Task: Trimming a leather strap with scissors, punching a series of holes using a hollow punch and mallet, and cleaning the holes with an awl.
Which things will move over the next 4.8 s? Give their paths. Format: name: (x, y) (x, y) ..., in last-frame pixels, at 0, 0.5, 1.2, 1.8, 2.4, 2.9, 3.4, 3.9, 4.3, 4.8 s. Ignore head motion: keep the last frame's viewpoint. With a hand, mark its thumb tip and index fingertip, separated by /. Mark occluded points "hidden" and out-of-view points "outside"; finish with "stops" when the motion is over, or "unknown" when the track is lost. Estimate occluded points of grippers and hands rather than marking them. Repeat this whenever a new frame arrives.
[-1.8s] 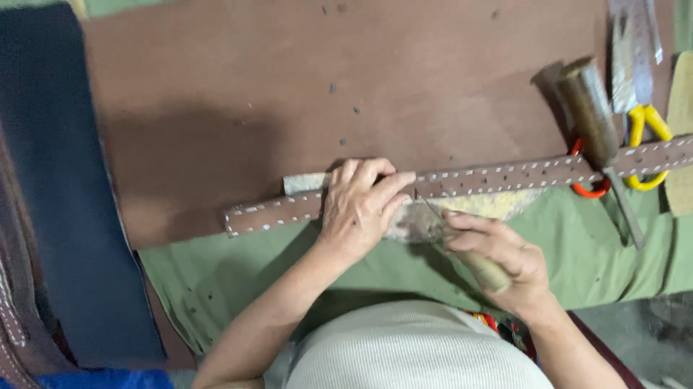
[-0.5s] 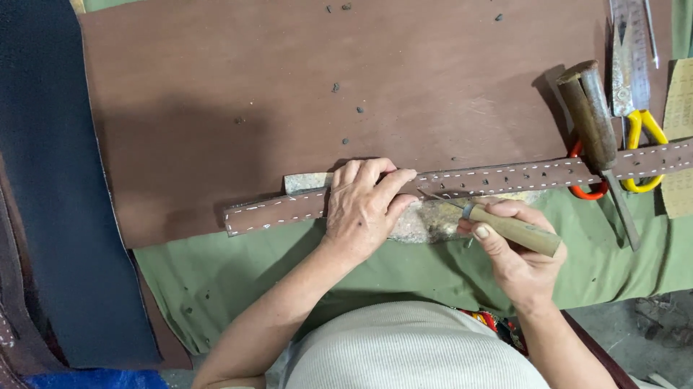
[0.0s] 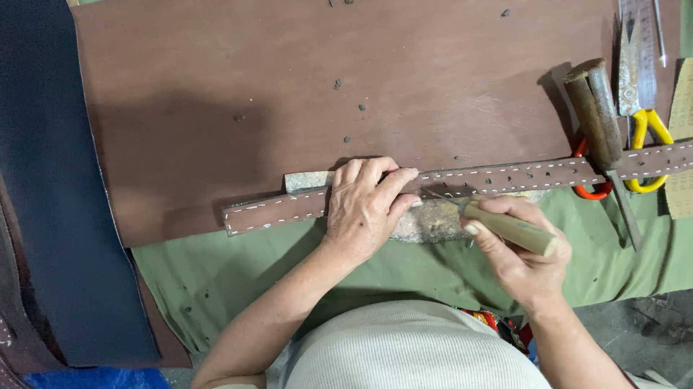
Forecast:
awl with pale wooden handle: (500, 225) (477, 225) (452, 209) (443, 201) (458, 212) (491, 235) (470, 259) (512, 227) (499, 226) (491, 223)
metal file with thick split wooden handle: (602, 139) (602, 139) (596, 201) (582, 156) (596, 150) stops
left hand: (418, 199)/(412, 174) (481, 241)/(493, 199) (453, 220)/(462, 196) (443, 219)/(452, 195) (440, 223)/(443, 190) (412, 195)/(419, 180) (414, 196)/(422, 179) (413, 195)/(419, 177) (413, 195)/(417, 178) (424, 206)/(427, 176)
right hand: (472, 230)/(487, 206) (447, 220)/(451, 205) (605, 244)/(659, 190) (579, 193)/(597, 173) (437, 218)/(442, 185) (461, 238)/(468, 218) (440, 245)/(452, 228) (473, 224)/(485, 199) (462, 225)/(476, 200) (457, 221)/(466, 207)

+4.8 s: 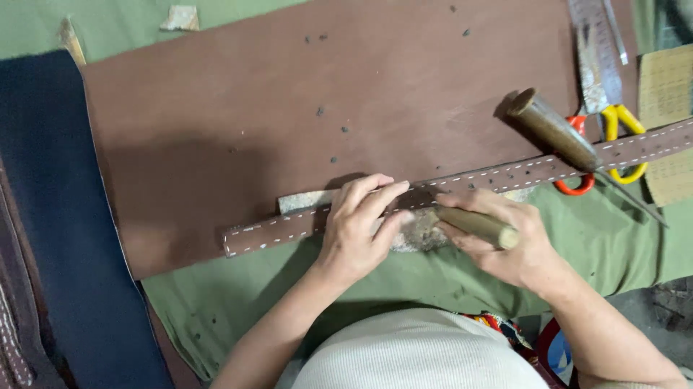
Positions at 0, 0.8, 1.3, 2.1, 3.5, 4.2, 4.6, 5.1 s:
awl with pale wooden handle: (471, 224) (432, 210) (429, 213) (426, 217) (368, 196) (386, 206) (397, 207) (397, 207)
metal file with thick split wooden handle: (570, 146) (568, 142) (502, 233) (560, 158) (570, 143) stops
left hand: (408, 214)/(407, 185) (435, 223)/(439, 199) (430, 226)/(430, 203) (427, 227)/(434, 195) (382, 206)/(372, 176) (401, 214)/(398, 185) (406, 211)/(416, 185) (407, 215)/(413, 188)
right hand: (441, 225)/(447, 211) (546, 152)/(567, 112) (513, 265)/(481, 222) (510, 171)/(517, 146) (424, 200)/(424, 186) stops

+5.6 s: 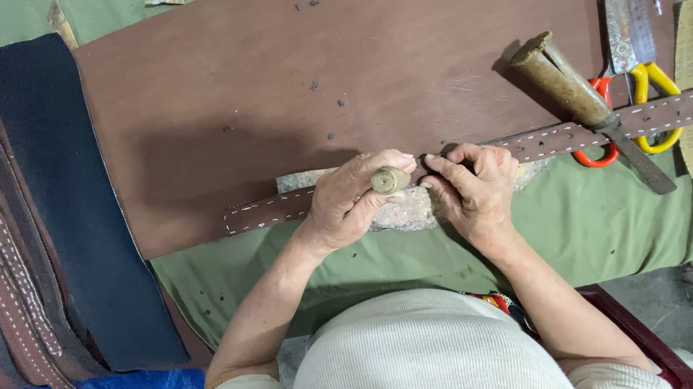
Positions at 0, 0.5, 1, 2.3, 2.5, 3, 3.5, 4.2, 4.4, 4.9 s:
awl with pale wooden handle: (390, 180) (404, 190) (410, 182) (390, 178) (368, 166) (304, 166) (359, 173) (374, 177) (384, 182) (411, 196)
metal file with thick split wooden handle: (585, 105) (585, 105) (572, 176) (568, 115) stops
left hand: (402, 188)/(405, 160) (408, 195)/(421, 168) (410, 194)/(422, 164) (414, 185)/(400, 158) (393, 174)/(370, 150) (313, 169)/(291, 146) (376, 178)/(357, 150) (391, 186)/(379, 151) (400, 192)/(399, 155) (417, 199)/(442, 164)
right hand: (428, 178)/(430, 159) (474, 155)/(486, 131) (551, 206)/(591, 131) (415, 180)/(426, 159) (414, 179)/(425, 158) (414, 181)/(425, 160) (416, 184)/(426, 160) (416, 185)/(425, 160) (416, 184)/(425, 160) (415, 185)/(421, 176)

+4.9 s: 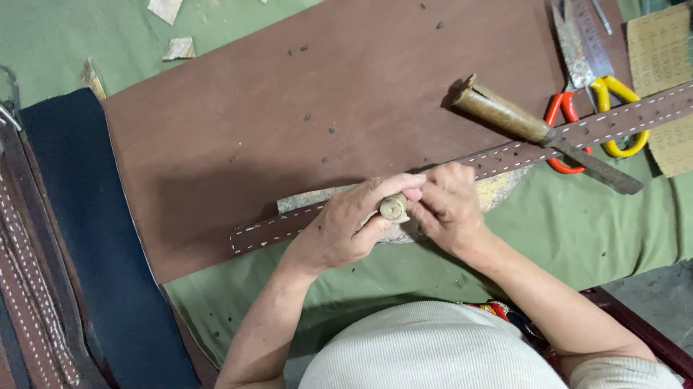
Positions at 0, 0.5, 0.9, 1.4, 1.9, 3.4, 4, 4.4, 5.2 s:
awl with pale wooden handle: (393, 207) (404, 206) (406, 203) (394, 206) (383, 209) (355, 200) (364, 216) (378, 226) (377, 211)
metal file with thick split wooden handle: (533, 129) (529, 132) (502, 160) (447, 225) (531, 125) (531, 125) (531, 125) (527, 129) (551, 265)
left hand: (400, 210)/(416, 177) (411, 216)/(426, 189) (415, 216)/(428, 190) (412, 215)/(425, 196) (399, 214)/(403, 186) (383, 207)/(351, 190) (394, 210)/(375, 199) (410, 209)/(398, 210) (423, 215)/(383, 180)
right hand: (403, 201)/(408, 193) (476, 151)/(480, 120) (498, 188)/(502, 121) (456, 230)/(428, 199) (484, 155)/(488, 132) (417, 194)/(415, 180) (416, 194)/(415, 180) (482, 144)/(489, 118) (489, 238)/(473, 237)

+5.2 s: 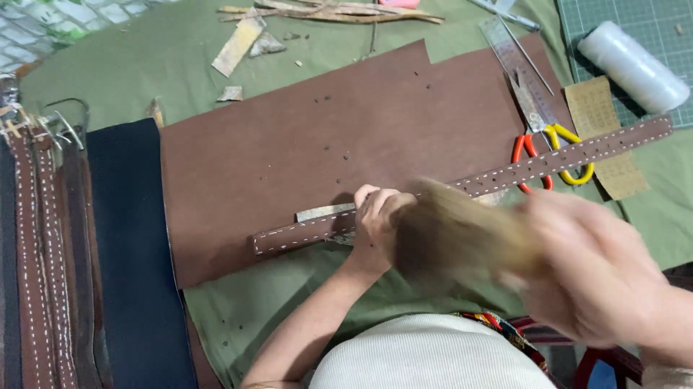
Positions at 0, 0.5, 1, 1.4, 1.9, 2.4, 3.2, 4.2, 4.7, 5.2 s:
awl with pale wooden handle: (385, 215) (384, 207) (379, 217) (319, 198) (360, 204) (364, 205) (394, 205) (400, 205) (378, 204) (331, 213)
metal file with thick split wooden handle: (520, 243) (506, 157) (504, 152) (504, 152) (504, 152) (504, 152) (485, 155) (500, 144) stops
left hand: (422, 223)/(389, 196) (402, 212)/(401, 206) (398, 223)/(384, 203) (331, 196)/(315, 188) (379, 208)/(358, 194) (384, 208)/(363, 195) (417, 211)/(399, 193) (404, 212)/(405, 189) (396, 207)/(381, 189) (359, 211)/(334, 205)
right hand: (472, 224)/(461, 232) (495, 166)/(493, 137) (410, 217)/(412, 203) (412, 216)/(413, 204) (412, 216)/(413, 204) (411, 217)/(413, 203) (477, 170)/(483, 131) (487, 153)/(488, 127) (408, 215)/(412, 199) (409, 213)/(412, 201)

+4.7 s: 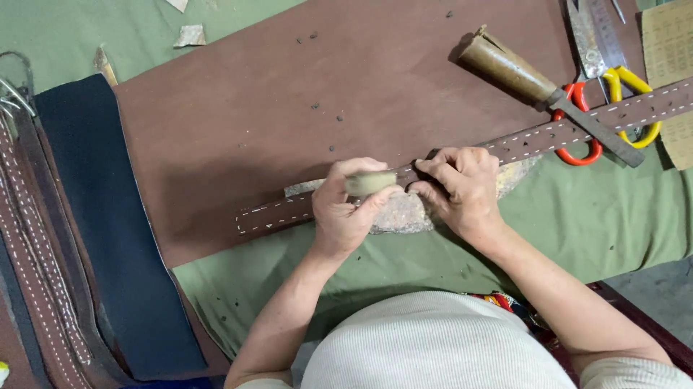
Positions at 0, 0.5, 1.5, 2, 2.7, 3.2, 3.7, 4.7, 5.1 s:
awl with pale wooden handle: (372, 183) (314, 197) (352, 183) (381, 189) (380, 181) (380, 175) (374, 181) (364, 179) (364, 178)
metal file with thick split wooden handle: (544, 92) (544, 92) (544, 92) (544, 92) (472, 181) (537, 91) (532, 100) stops
left hand: (396, 186)/(376, 163) (348, 193)/(316, 186) (377, 180)/(348, 171) (407, 187)/(388, 175) (417, 182)/(397, 156) (398, 189)/(392, 159) (397, 188)/(379, 161) (382, 183)/(367, 160) (381, 183)/(369, 158)
right hand: (413, 184)/(418, 164) (414, 182)/(418, 167) (413, 183)/(418, 166) (479, 134)/(487, 111) (475, 204)/(462, 149) (524, 109)/(531, 68) (416, 183)/(420, 169) stops

